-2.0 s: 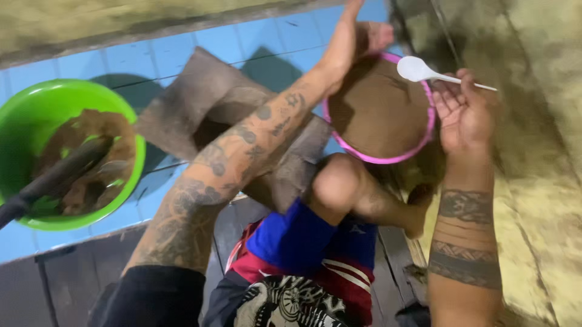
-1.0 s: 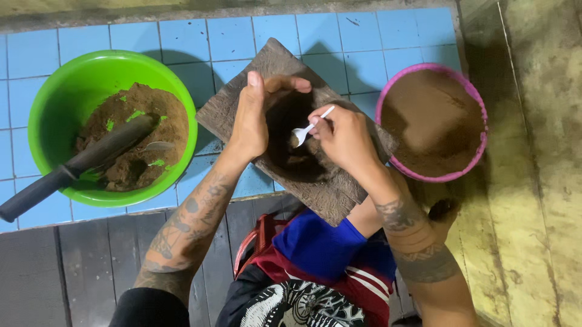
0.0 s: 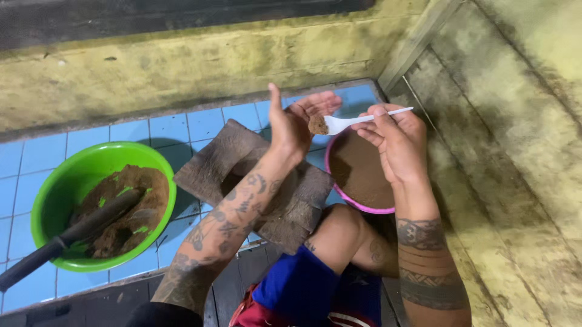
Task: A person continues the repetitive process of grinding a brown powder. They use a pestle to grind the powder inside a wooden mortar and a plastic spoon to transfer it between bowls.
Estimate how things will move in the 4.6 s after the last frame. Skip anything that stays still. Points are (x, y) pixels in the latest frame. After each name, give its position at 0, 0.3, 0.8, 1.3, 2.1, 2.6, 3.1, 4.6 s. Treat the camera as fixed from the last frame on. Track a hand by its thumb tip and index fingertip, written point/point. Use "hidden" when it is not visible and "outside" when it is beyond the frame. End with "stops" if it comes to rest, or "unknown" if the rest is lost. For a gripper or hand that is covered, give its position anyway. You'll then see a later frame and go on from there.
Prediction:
white plastic spoon: (355, 120) (397, 123) (434, 147) (421, 151) (422, 151) (422, 152) (426, 159) (266, 183)
left hand: (269, 84)/(334, 92) (334, 86)/(386, 106) (365, 103)/(401, 124) (379, 103)/(408, 123) (382, 102)/(406, 122) (382, 102)/(403, 121) (378, 103)/(402, 118) (211, 142)/(249, 135)
right hand: (379, 108)/(371, 111) (424, 115)/(416, 116) (456, 147)/(452, 147) (438, 153)/(433, 149) (439, 155)/(434, 151) (436, 156)/(432, 152) (443, 164)/(441, 160) (269, 173)/(263, 174)

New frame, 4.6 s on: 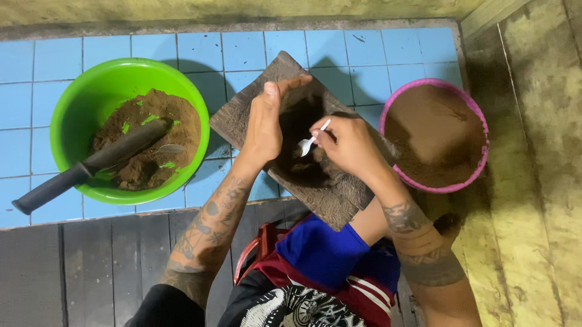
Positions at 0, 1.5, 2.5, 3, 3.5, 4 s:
white plastic spoon: (313, 139) (500, 120) (513, 134) (509, 133) (517, 137) (538, 141)
left hand: (266, 82)/(310, 79) (441, 49)/(482, 82) (495, 69)/(509, 95) (488, 68)/(503, 89) (499, 78)/(507, 94) (459, 39)/(496, 74)
right hand: (318, 129)/(311, 128) (543, 126)/(532, 117) (540, 144)/(539, 135) (530, 144)/(525, 136) (534, 150)/(530, 140) (571, 148)/(563, 148)

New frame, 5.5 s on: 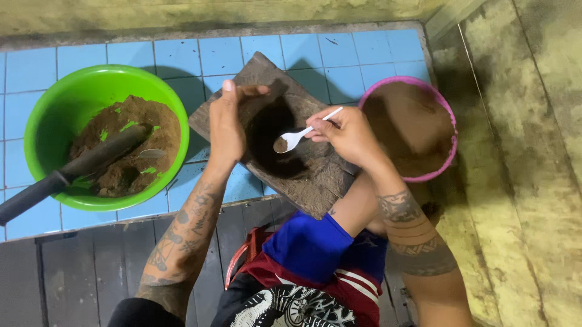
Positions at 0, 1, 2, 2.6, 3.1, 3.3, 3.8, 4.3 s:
white plastic spoon: (305, 132) (354, 111) (498, 118) (479, 117) (476, 119) (478, 118) (473, 118) (505, 122)
left hand: (226, 83)/(269, 92) (275, 72)/(318, 86) (431, 53)/(453, 74) (462, 58)/(468, 77) (471, 60)/(473, 79) (471, 61)/(472, 78) (479, 61)/(479, 80) (461, 64)/(469, 68)
right hand: (313, 120)/(308, 120) (377, 101)/(368, 100) (524, 128)/(517, 120) (498, 124)/(494, 118) (495, 126)/(492, 119) (495, 125)/(493, 118) (487, 125)/(488, 118) (524, 132)/(522, 127)

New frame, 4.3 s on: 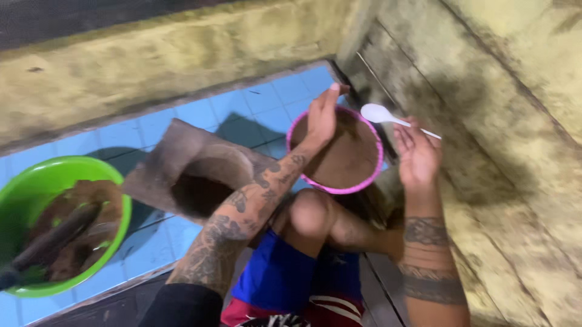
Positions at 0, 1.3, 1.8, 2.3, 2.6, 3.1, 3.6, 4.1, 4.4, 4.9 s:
white plastic spoon: (395, 120) (204, 154) (207, 169) (209, 183) (212, 161) (207, 171) (212, 178) (214, 177) (218, 183) (221, 156)
left hand: (335, 86)/(348, 86) (139, 137)/(180, 132) (137, 141)/(178, 134) (139, 139)/(181, 134) (140, 139)/(182, 133) (138, 143)/(181, 137) (132, 143)/(180, 134) (143, 143)/(174, 133) stops
right hand: (410, 124)/(409, 120) (202, 149)/(200, 151) (209, 172)/(200, 182) (210, 178)/(209, 182) (217, 157)/(208, 165) (210, 171)/(198, 179) (210, 174)/(205, 182) (215, 170)/(209, 180) (214, 176)/(213, 179) (221, 158)/(227, 162)

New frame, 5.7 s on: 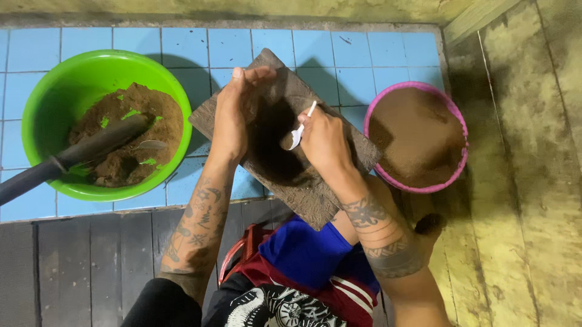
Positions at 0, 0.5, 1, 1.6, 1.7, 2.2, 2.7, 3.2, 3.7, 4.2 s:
white plastic spoon: (301, 128) (314, 115) (423, 111) (519, 147) (522, 150) (496, 141) (491, 137) (521, 124) (325, 110) (305, 119)
left hand: (238, 70)/(272, 69) (244, 64)/(285, 75) (384, 43)/(404, 66) (498, 83)/(492, 100) (488, 88)/(486, 115) (493, 85)/(485, 93) (490, 82)/(481, 85) (518, 89)/(523, 99) (262, 68)/(283, 59) (271, 73)/(286, 67)
right hand: (301, 116)/(301, 124) (335, 100)/(323, 104) (458, 100)/(438, 100) (554, 150)/(537, 145) (557, 157)/(541, 150) (517, 148)/(507, 140) (508, 146)/(494, 137) (542, 129)/(528, 126) (331, 106)/(325, 102) (314, 110)/(307, 107)

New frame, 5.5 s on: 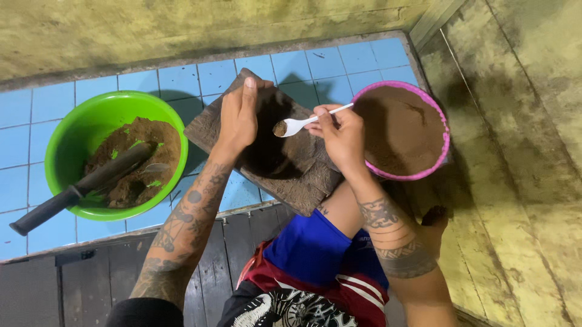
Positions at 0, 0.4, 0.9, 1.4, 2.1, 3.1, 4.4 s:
white plastic spoon: (309, 120) (337, 108) (450, 116) (469, 125) (454, 118) (457, 115) (463, 135)
left hand: (246, 79)/(273, 84) (261, 67)/(302, 85) (394, 47)/(433, 73) (457, 66)/(450, 73) (433, 62)/(435, 74) (436, 63)/(439, 75) (459, 79)/(439, 94)
right hand: (322, 110)/(316, 108) (356, 99)/(350, 96) (477, 113)/(468, 108) (494, 124)/(487, 120) (471, 121)/(465, 117) (471, 119)/(466, 113) (484, 135)/(479, 129)

